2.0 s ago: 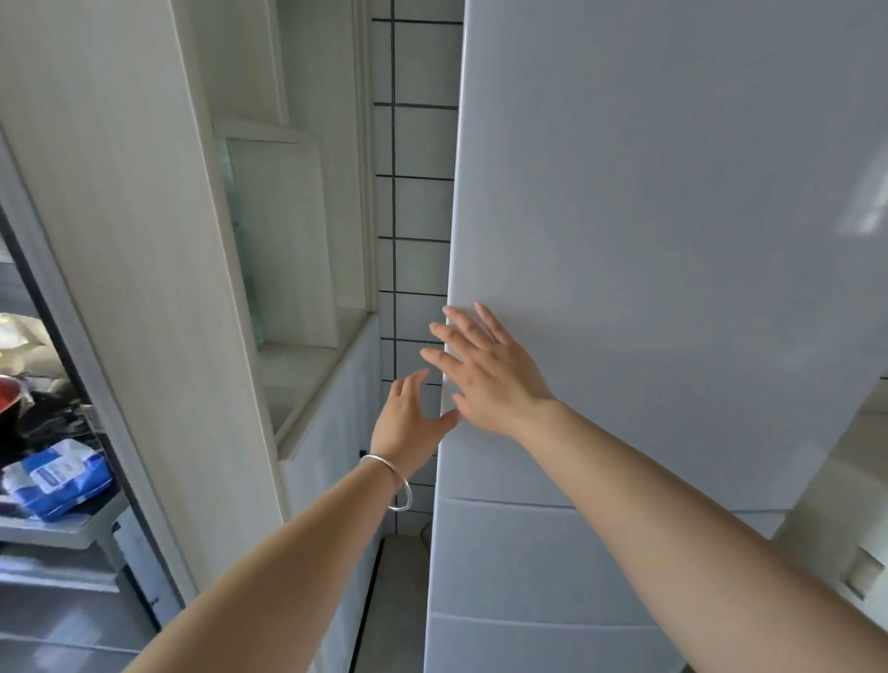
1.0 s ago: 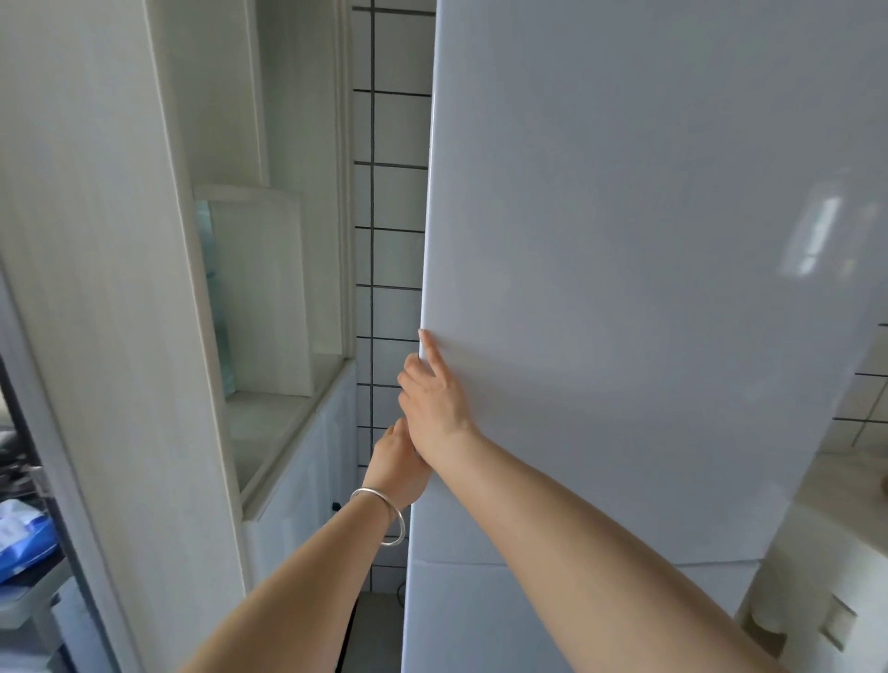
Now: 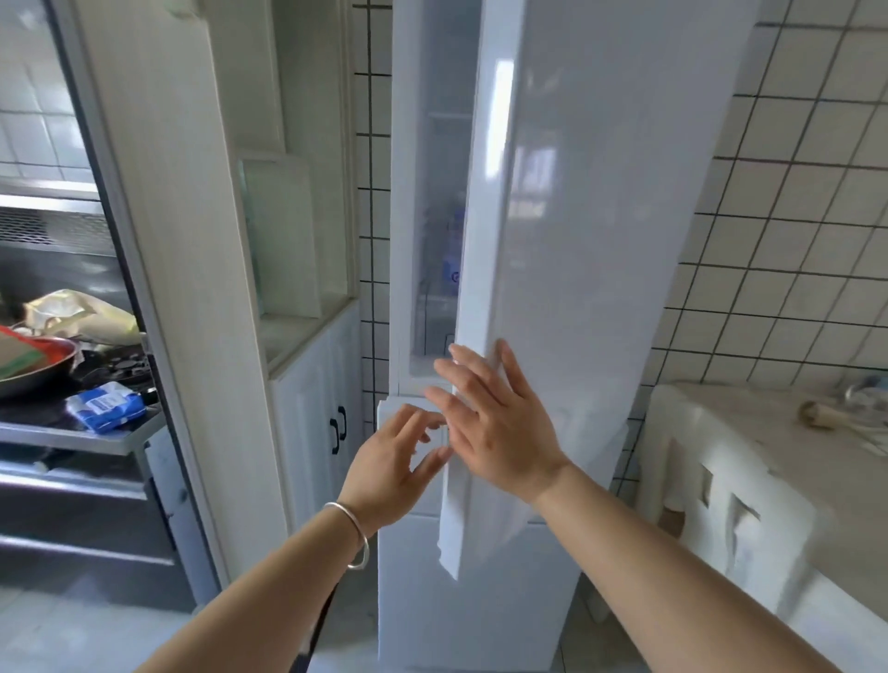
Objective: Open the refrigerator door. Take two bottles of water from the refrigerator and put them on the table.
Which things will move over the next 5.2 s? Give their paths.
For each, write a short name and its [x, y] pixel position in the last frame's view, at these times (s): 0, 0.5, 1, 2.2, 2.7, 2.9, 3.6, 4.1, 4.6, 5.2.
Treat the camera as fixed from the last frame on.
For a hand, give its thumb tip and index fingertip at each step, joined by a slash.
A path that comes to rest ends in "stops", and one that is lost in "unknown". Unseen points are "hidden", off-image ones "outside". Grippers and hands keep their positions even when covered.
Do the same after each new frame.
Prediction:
white refrigerator door: [597, 236] [785, 280] [840, 275] [875, 259] outside stops
left hand: [455, 444]/[447, 426] [752, 484]/[792, 410] outside outside outside [763, 361]/[763, 333] [466, 306]/[451, 270] [479, 274]/[454, 251] [477, 266]/[458, 250] [480, 257]/[464, 246]
right hand: [449, 400]/[436, 383] [786, 550]/[854, 499] outside outside outside [801, 374]/[795, 358] [489, 302]/[511, 277] [484, 273]/[516, 252] [473, 267]/[496, 249] [483, 260]/[504, 245]

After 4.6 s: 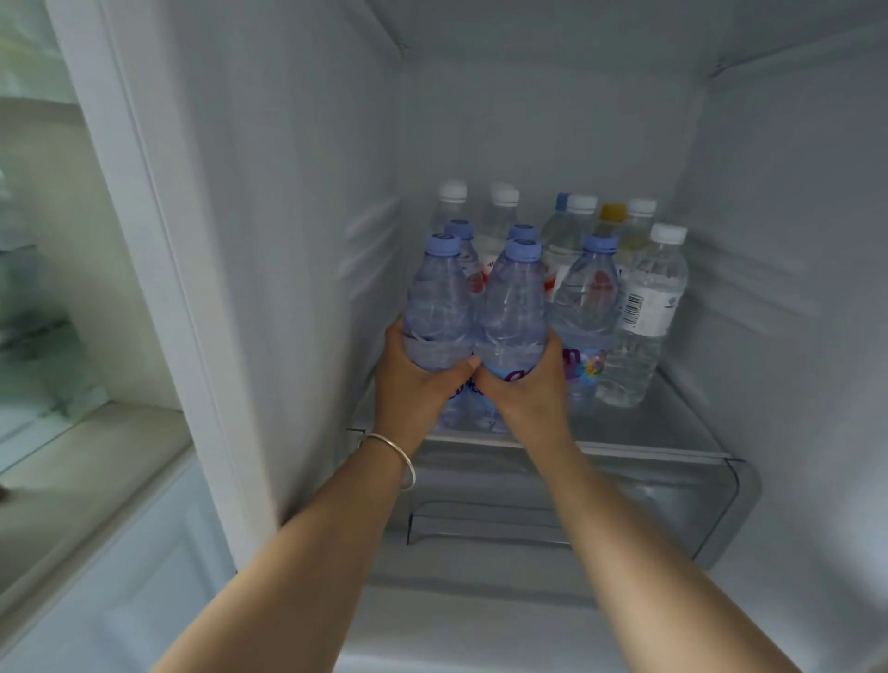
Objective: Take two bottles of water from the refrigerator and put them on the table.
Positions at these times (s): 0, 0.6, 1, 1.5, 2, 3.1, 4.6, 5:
blue-capped water bottle: [438, 330] [446, 333] [463, 473] hidden hidden hidden outside outside
blue-capped water bottle: [511, 333] [537, 338] [620, 526] hidden hidden hidden outside outside
left hand: [475, 360]/[433, 323] [482, 356]/[441, 330] [510, 584]/[467, 479] unknown
right hand: [465, 363]/[520, 319] [489, 365]/[541, 328] [532, 552]/[624, 523] unknown

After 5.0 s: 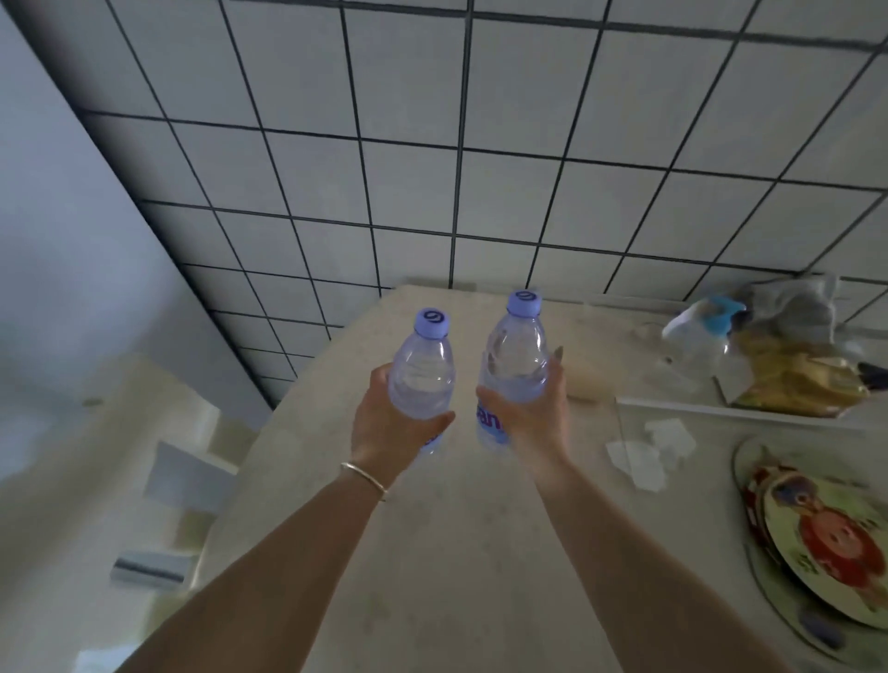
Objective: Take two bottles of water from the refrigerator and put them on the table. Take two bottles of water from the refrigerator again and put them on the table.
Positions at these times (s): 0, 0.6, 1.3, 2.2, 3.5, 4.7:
blue-capped water bottle: [513, 369] [484, 371] [484, 375] [484, 375] hidden hidden
left hand: [451, 413]/[408, 379] [448, 385]/[420, 373] [406, 401]/[369, 356] unknown
right hand: [478, 387]/[514, 358] [458, 385]/[479, 385] [475, 413]/[520, 370] unknown

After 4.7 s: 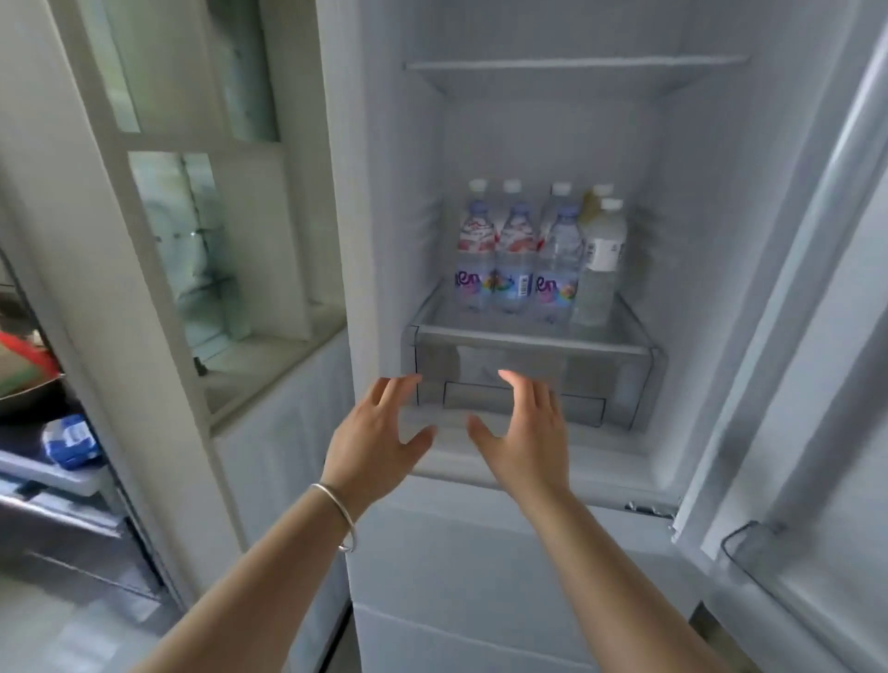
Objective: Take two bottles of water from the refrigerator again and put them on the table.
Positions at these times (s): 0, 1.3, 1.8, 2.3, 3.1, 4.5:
blue-capped water bottle: [475, 258] [480, 234] [470, 239] [472, 204] [454, 401] hidden
blue-capped water bottle: [515, 261] [513, 247] [505, 253] [514, 242] [555, 487] hidden
left hand: [435, 421]/[418, 370] [500, 244]/[474, 230] [490, 253]/[468, 251] [489, 236]/[471, 231] [549, 428]/[531, 395] unknown
right hand: [470, 415]/[501, 371] [500, 227]/[519, 221] [482, 261]/[512, 238] [488, 268]/[517, 234] [541, 441]/[644, 450] unknown

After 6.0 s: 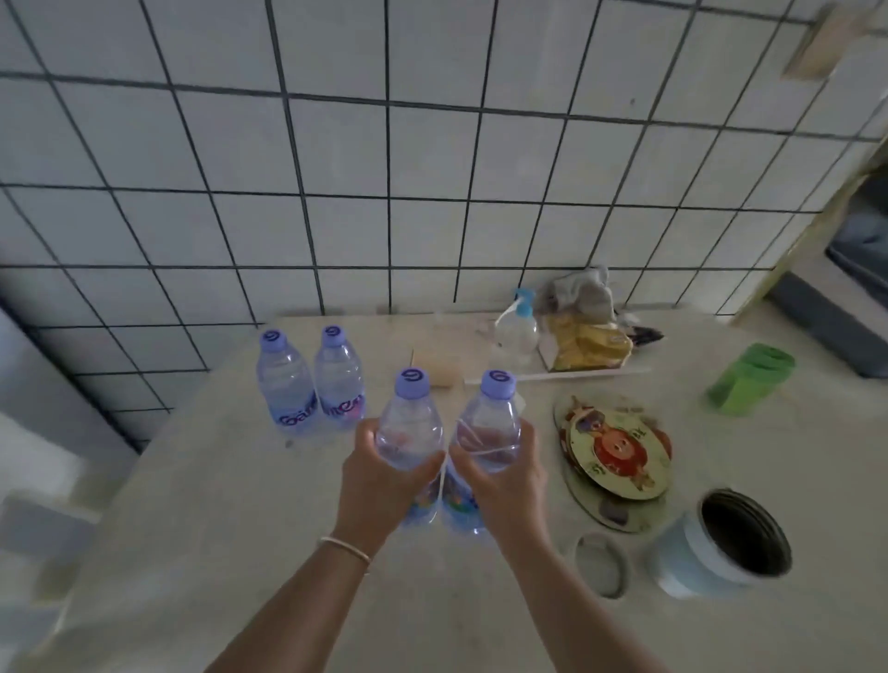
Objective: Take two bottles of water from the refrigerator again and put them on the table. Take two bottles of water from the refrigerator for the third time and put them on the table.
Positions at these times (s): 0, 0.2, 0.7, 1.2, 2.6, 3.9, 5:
blue-capped water bottle: [411, 444] [416, 410] [404, 381] [401, 382] hidden hidden hidden
blue-capped water bottle: [486, 448] [473, 402] [451, 372] [443, 372] hidden hidden hidden
left hand: [439, 453]/[396, 433] [445, 413]/[409, 403] [429, 380]/[403, 382] [429, 393]/[407, 371] unknown
right hand: [444, 450]/[487, 425] [441, 408]/[475, 387] [428, 379]/[447, 369] [428, 389]/[440, 375] unknown

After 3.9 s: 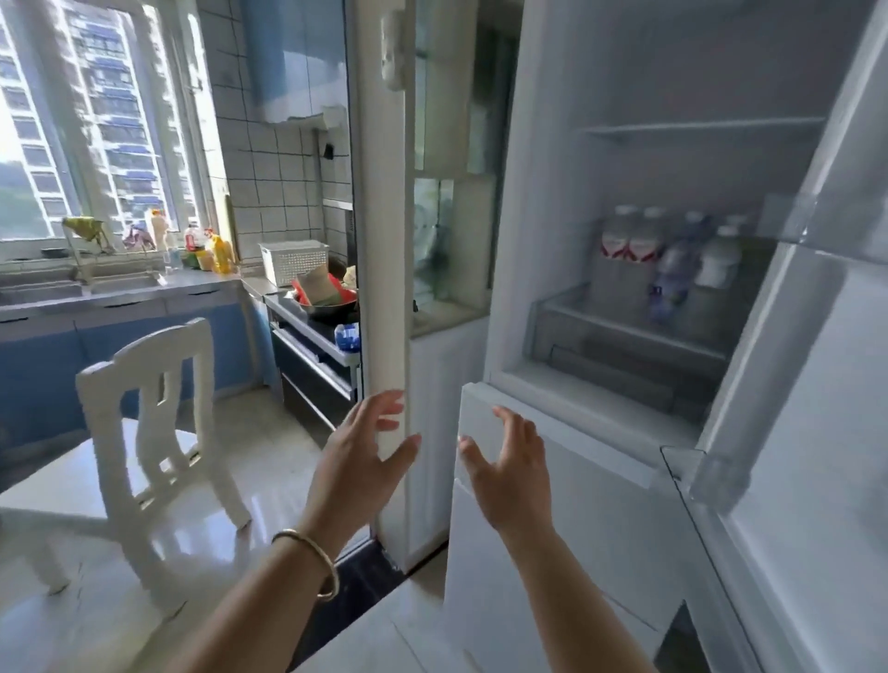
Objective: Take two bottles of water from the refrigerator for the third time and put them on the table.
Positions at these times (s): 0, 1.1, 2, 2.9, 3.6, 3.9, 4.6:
blue-capped water bottle: [673, 278] [680, 283] [685, 286] [608, 506] hidden hidden hidden
white-capped clear water bottle: [713, 280] [726, 286] [746, 289] [666, 582] hidden hidden hidden
left hand: [416, 439]/[406, 394] [671, 280]/[663, 256] [682, 274]/[672, 247] [529, 444]/[586, 435] unknown
right hand: [463, 434]/[493, 400] [689, 270]/[717, 261] [702, 265]/[714, 264] [582, 453]/[633, 486] unknown

